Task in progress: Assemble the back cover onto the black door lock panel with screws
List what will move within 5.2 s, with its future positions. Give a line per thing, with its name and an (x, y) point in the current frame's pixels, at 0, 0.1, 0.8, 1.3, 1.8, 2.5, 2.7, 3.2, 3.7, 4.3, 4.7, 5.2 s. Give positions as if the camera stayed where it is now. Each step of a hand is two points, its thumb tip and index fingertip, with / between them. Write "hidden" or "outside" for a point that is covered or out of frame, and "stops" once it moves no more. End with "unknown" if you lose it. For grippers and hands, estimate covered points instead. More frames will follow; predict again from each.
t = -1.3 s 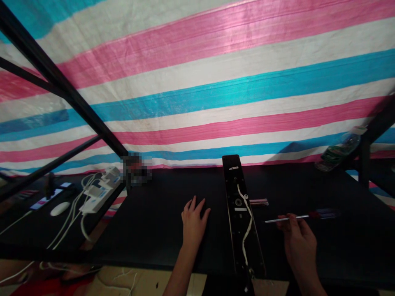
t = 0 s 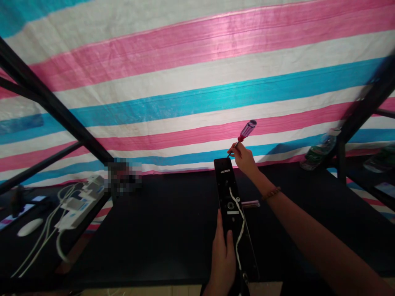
purple-handled screwdriver: (241, 139) (240, 138) (235, 138) (232, 138) (232, 140) (235, 137) (235, 140) (234, 138) (233, 139) (231, 139) (233, 147) (245, 145)

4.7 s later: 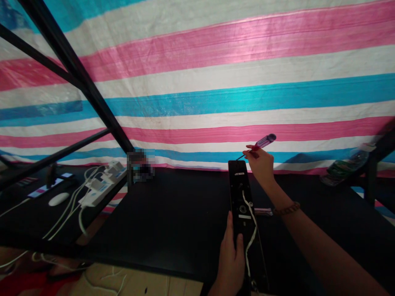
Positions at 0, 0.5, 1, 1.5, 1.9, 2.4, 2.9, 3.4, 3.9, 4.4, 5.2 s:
purple-handled screwdriver: (254, 149) (271, 147) (268, 148) (269, 148) (297, 164) (298, 206) (328, 219) (301, 216) (320, 222) stops
black back cover plate: (246, 221) (246, 221) (246, 221) (246, 221) (246, 221) (246, 221) (246, 221) (246, 221) (247, 221) (278, 222) (293, 241)
right hand: (245, 150)/(246, 150) (256, 149)/(254, 152) (255, 150)/(252, 154) (255, 150)/(253, 153) (276, 163)/(272, 166) (275, 202)/(270, 203) (302, 216)/(297, 220) (299, 218)/(297, 216) (237, 188)/(235, 179) (270, 220)/(269, 213) (285, 209)/(282, 208)

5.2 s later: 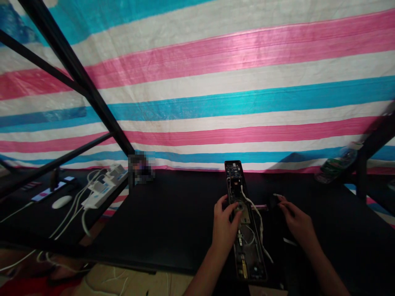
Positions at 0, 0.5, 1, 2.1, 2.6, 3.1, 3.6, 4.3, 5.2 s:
black back cover plate: (285, 234) (282, 228) (280, 219) stops
small metal block with round hole: (243, 214) (242, 214) (204, 224) (201, 233) stops
left hand: (237, 212)/(238, 204) (238, 211)/(240, 204) (200, 223)/(200, 216) (233, 192)/(234, 181) (231, 192)/(233, 185) (231, 205)/(228, 189) (235, 207)/(228, 193) (235, 208)/(227, 194) (238, 210)/(229, 194)
right hand: (279, 206)/(276, 205) (272, 196)/(269, 194) (235, 209)/(230, 205) (268, 228)/(265, 226) (262, 221)/(256, 217) (232, 195)/(228, 194) (234, 192)/(230, 195) (237, 184)/(234, 180) (224, 179)/(218, 176)

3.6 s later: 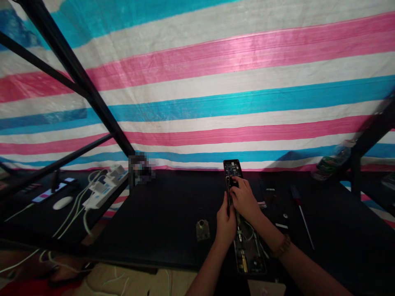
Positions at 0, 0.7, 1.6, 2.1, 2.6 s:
white lock cable: (264, 251) (264, 251) (264, 251) (258, 221) (248, 196)
right hand: (233, 191)/(229, 193) (236, 183)/(233, 178) (224, 177)/(218, 175) (244, 187)/(242, 184) (246, 195)/(243, 196)

